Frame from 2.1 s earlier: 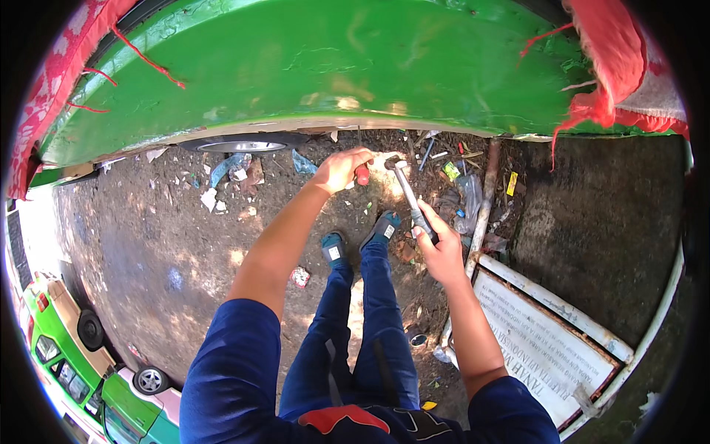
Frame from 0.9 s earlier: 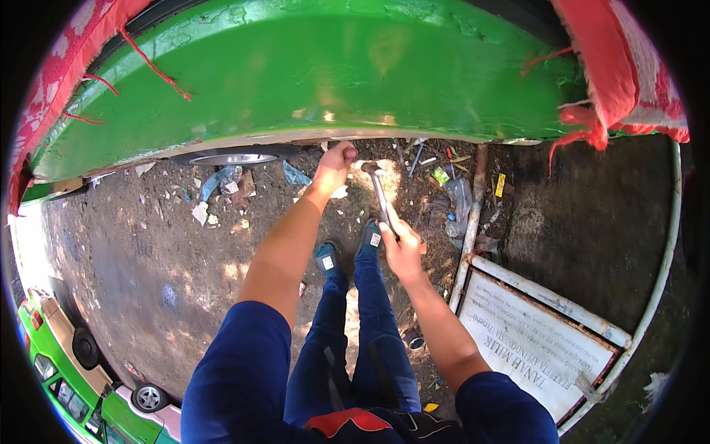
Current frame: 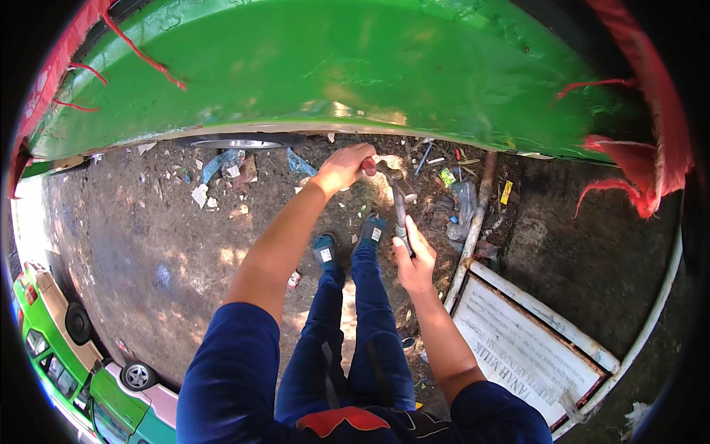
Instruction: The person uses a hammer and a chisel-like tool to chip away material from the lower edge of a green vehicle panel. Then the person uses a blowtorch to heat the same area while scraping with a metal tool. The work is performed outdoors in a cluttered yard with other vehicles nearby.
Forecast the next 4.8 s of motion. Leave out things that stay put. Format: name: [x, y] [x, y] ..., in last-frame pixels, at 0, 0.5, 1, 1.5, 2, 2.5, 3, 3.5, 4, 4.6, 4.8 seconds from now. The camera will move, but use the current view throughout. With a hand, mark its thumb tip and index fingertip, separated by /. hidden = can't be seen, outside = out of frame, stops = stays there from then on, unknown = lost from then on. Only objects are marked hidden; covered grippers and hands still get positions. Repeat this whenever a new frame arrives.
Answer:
hammer with grey grip: [401, 211] [402, 213] [394, 216] [395, 220] [405, 223] [406, 222] [404, 216] [404, 210] [374, 189] [294, 183] [316, 165]
red-handled screwdriver: [367, 163] [357, 166] [363, 165] [349, 176] [364, 165] [332, 150] [321, 145] [320, 148] [331, 148] [332, 147] [344, 141]
left hand: [363, 167]/[370, 157] [358, 167]/[363, 159] [361, 168]/[365, 158] [348, 178]/[354, 170] [365, 168]/[371, 162] [347, 148]/[343, 143] [333, 141]/[327, 137] [328, 142]/[322, 140] [339, 144]/[334, 141] [344, 141]/[338, 139] [357, 139]/[351, 137]
right hand: [396, 237]/[407, 213] [398, 240]/[409, 215] [392, 241]/[402, 216] [391, 241]/[401, 218] [399, 251]/[409, 229] [401, 251]/[410, 228] [400, 246]/[410, 221] [405, 242]/[412, 216] [382, 215]/[380, 184] [333, 197]/[303, 182] [351, 182]/[328, 164]

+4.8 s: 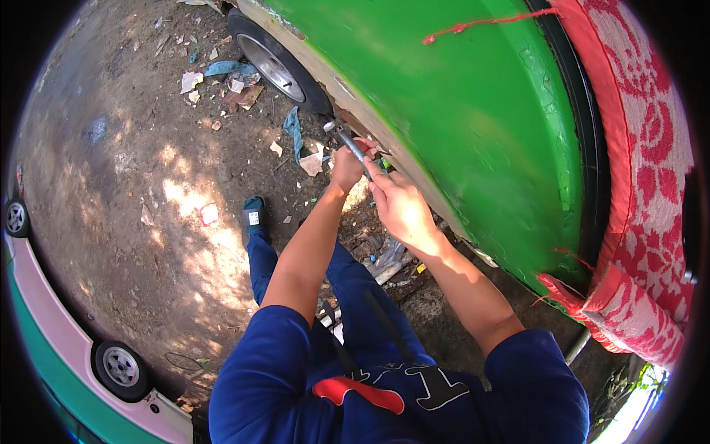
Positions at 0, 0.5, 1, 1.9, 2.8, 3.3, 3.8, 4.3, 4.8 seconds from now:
hammer with grey grip: [358, 154] [365, 165] [379, 173] [407, 212] [458, 279] [456, 253] [372, 293] [291, 283] [291, 252]
red-handled screwdriver: [365, 145] [365, 142] [364, 185] [312, 161] [199, 173] [187, 122] [210, 73] [291, 150] [305, 129]
left hand: [376, 152]/[373, 147] [377, 148]/[373, 142] [369, 188]/[368, 182] [322, 164]/[323, 158] [223, 180]/[221, 170] [212, 134]/[214, 119] [211, 86]/[222, 75] [279, 159]/[286, 166] [297, 143]/[304, 145]
right hand: [374, 188]/[368, 162] [380, 193]/[373, 166] [394, 209]/[390, 178] [399, 239]/[415, 213] [438, 313]/[454, 293] [441, 290]/[452, 270] [341, 305]/[359, 296] [264, 292]/[280, 289] [273, 257]/[285, 253]

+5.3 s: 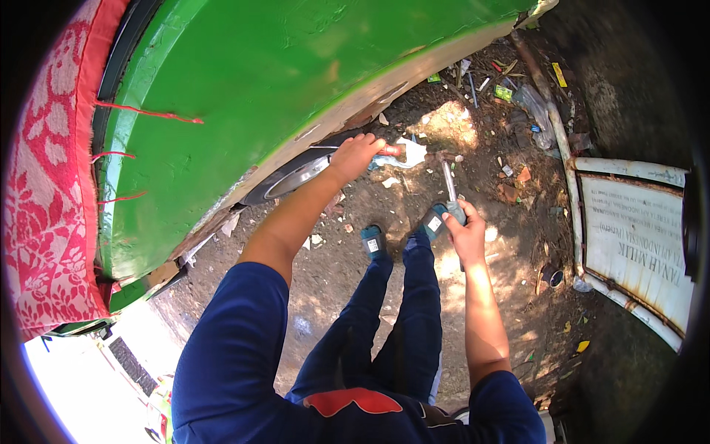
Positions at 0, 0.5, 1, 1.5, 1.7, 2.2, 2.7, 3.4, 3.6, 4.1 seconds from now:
hammer with grey grip: [451, 195] [446, 195] [442, 196] [417, 179] [418, 183] [438, 191] [416, 194] [413, 196] [413, 194] [411, 190]
red-handled screwdriver: [364, 150] [364, 154] [363, 151] [349, 136] [354, 147] [361, 153] [361, 148] stops
left hand: [371, 153]/[380, 147] [376, 158]/[382, 151] [376, 158]/[374, 151] [365, 142]/[358, 135] [366, 153]/[363, 147] [375, 158]/[372, 153] [369, 151]/[367, 147] stops
right hand: [445, 214]/[449, 204] [439, 213]/[442, 203] [433, 212]/[437, 200] [416, 181]/[419, 167] [417, 184]/[419, 171] [437, 194]/[435, 183] [418, 191]/[421, 182] [414, 193]/[413, 189] [417, 192]/[415, 187] [410, 189]/[407, 184]

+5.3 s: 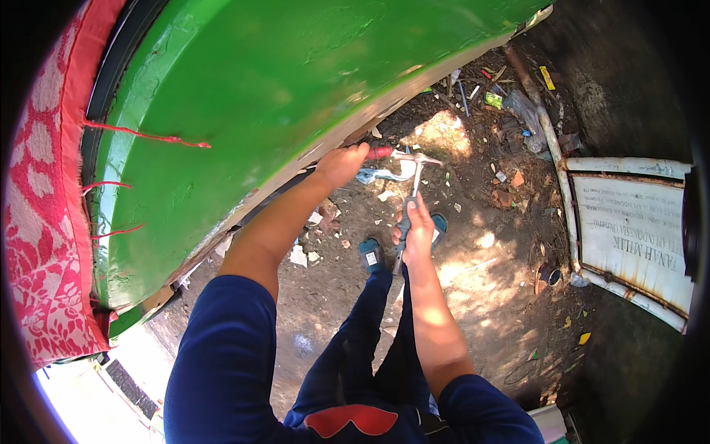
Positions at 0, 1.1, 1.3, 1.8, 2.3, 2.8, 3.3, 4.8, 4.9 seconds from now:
hammer with grey grip: [412, 200] [428, 204] [411, 208] [415, 201] [427, 201] [422, 191] [445, 207] [455, 227] [457, 228]
red-handled screwdriver: [353, 158] [352, 168] [350, 168] [353, 164] [354, 164] [355, 164] [349, 178] [354, 182] [346, 183]
left hand: [358, 160]/[360, 154] [359, 169]/[359, 165] [357, 168]/[359, 164] [361, 166]/[358, 161] [359, 164]/[357, 160] [361, 165]/[359, 160] [360, 182]/[357, 175] [366, 189]/[363, 184] [360, 190]/[357, 185]
right hand: [413, 203]/[418, 191] [416, 206]/[419, 194] [413, 208]/[414, 197] [418, 204]/[412, 202] [429, 202]/[426, 193] [422, 189]/[418, 181] [446, 206]/[446, 195] [456, 230]/[456, 215] [459, 230]/[459, 217]

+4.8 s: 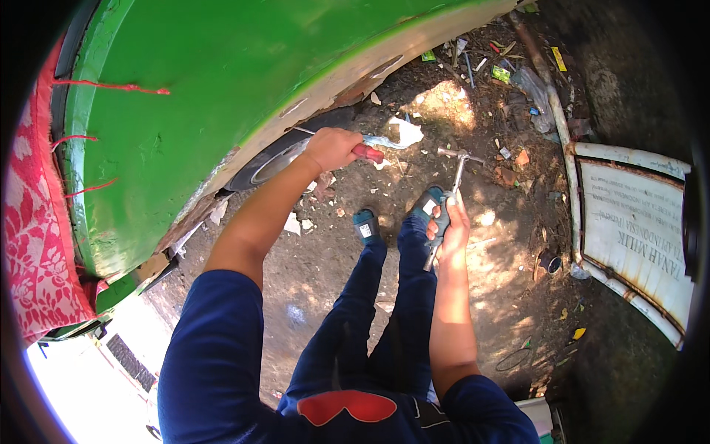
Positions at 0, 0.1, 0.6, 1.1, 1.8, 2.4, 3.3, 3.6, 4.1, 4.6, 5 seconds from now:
hammer with grey grip: [450, 198] [453, 198] [456, 197] [448, 192] [442, 196] [441, 197] [428, 168] [413, 164] [412, 161] [432, 157] [428, 176]
red-handled screwdriver: [344, 144] [336, 145] [336, 150] [335, 150] [336, 158] [338, 152] [345, 131] [342, 128] [338, 126] [331, 148] [328, 151]
left hand: [357, 152]/[353, 146] [351, 152]/[348, 148] [349, 159]/[346, 153] [347, 160]/[343, 155] [350, 170]/[344, 164] [351, 163]/[347, 157] [356, 136]/[354, 129] [355, 132]/[349, 125] [351, 129]/[345, 123] [342, 153]/[340, 146] [340, 163]/[335, 152]
right hand: [451, 200]/[453, 185] [454, 201]/[456, 187] [458, 199]/[460, 185] [449, 194]/[450, 178] [444, 197]/[442, 182] [443, 199]/[442, 185] [430, 173]/[433, 156] [416, 165]/[422, 151] [415, 161]/[421, 145] [435, 159]/[437, 140] [427, 180]/[433, 163]

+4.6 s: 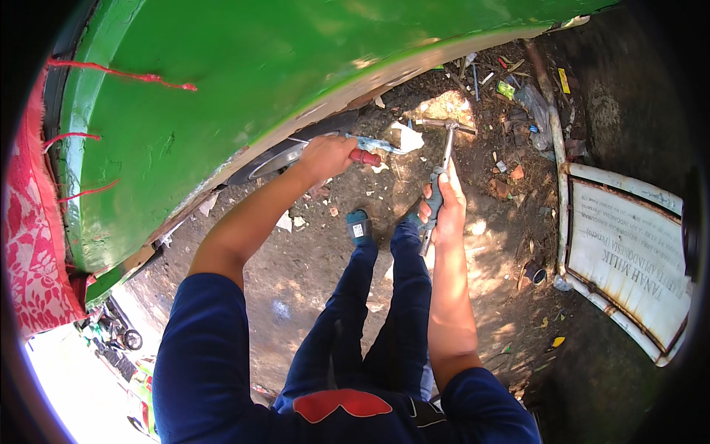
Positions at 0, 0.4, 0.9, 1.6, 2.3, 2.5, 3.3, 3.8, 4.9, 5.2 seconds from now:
hammer with grey grip: [442, 172] [435, 189] [439, 203] [430, 211] [437, 212] [443, 215] [413, 225] [388, 211] [399, 191] [399, 188]
red-handled screwdriver: [338, 151] [337, 156] [338, 159] [306, 182] [341, 158] [340, 153] [345, 151] [343, 151] [345, 140] [343, 141]
left hand: [349, 158]/[347, 150] [348, 168]/[345, 157] [350, 175]/[349, 162] [311, 189]/[317, 183] [348, 171]/[351, 163] [350, 164]/[354, 156] [356, 163]/[352, 154] [350, 154]/[350, 152] [352, 143]/[356, 137] [352, 142]/[357, 136]
right hand: [446, 175]/[447, 156] [435, 194]/[440, 176] [439, 209]/[445, 188] [431, 217]/[438, 193] [441, 219]/[442, 197] [446, 219]/[448, 199] [413, 228]/[422, 213] [394, 210]/[396, 198] [408, 190]/[403, 182] [411, 186]/[402, 182]

